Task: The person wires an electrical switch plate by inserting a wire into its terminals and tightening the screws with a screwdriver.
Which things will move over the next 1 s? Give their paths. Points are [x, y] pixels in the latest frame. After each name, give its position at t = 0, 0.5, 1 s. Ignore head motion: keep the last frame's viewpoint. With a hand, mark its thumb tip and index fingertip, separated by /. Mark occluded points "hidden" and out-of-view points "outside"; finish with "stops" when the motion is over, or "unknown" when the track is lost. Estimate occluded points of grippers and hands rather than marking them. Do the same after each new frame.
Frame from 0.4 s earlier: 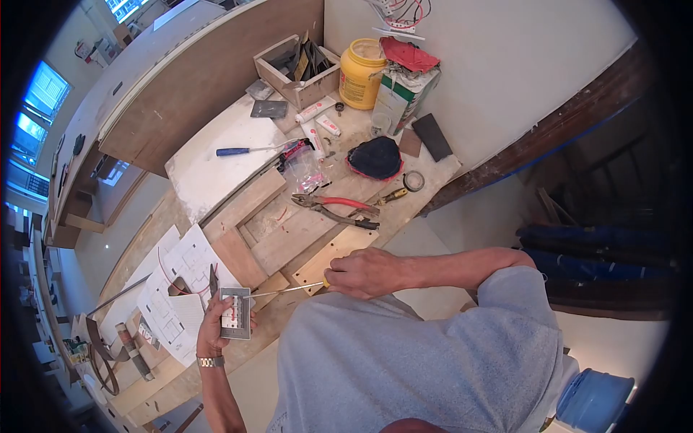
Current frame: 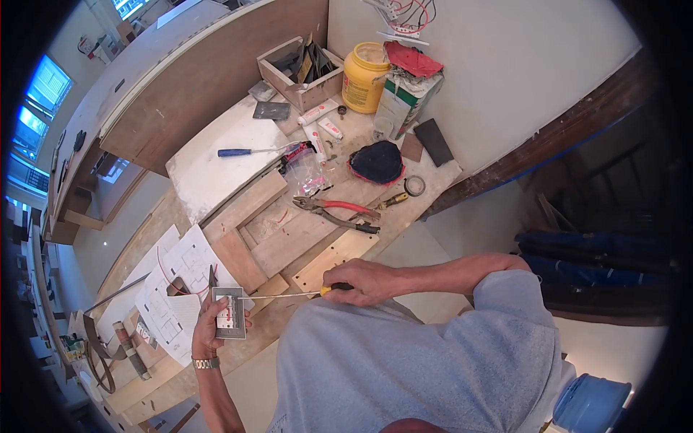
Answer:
gray electrical switch plate: [228, 313] [221, 299] [239, 285]
long screwdriver with yellow and black handle: [306, 293] [294, 244] [263, 221]
left hand: [225, 299]/[230, 291] [209, 288]/[211, 275] [247, 280]/[224, 271]
right hand: [329, 299]/[337, 288] [314, 259]/[318, 253] [292, 252]/[278, 233]

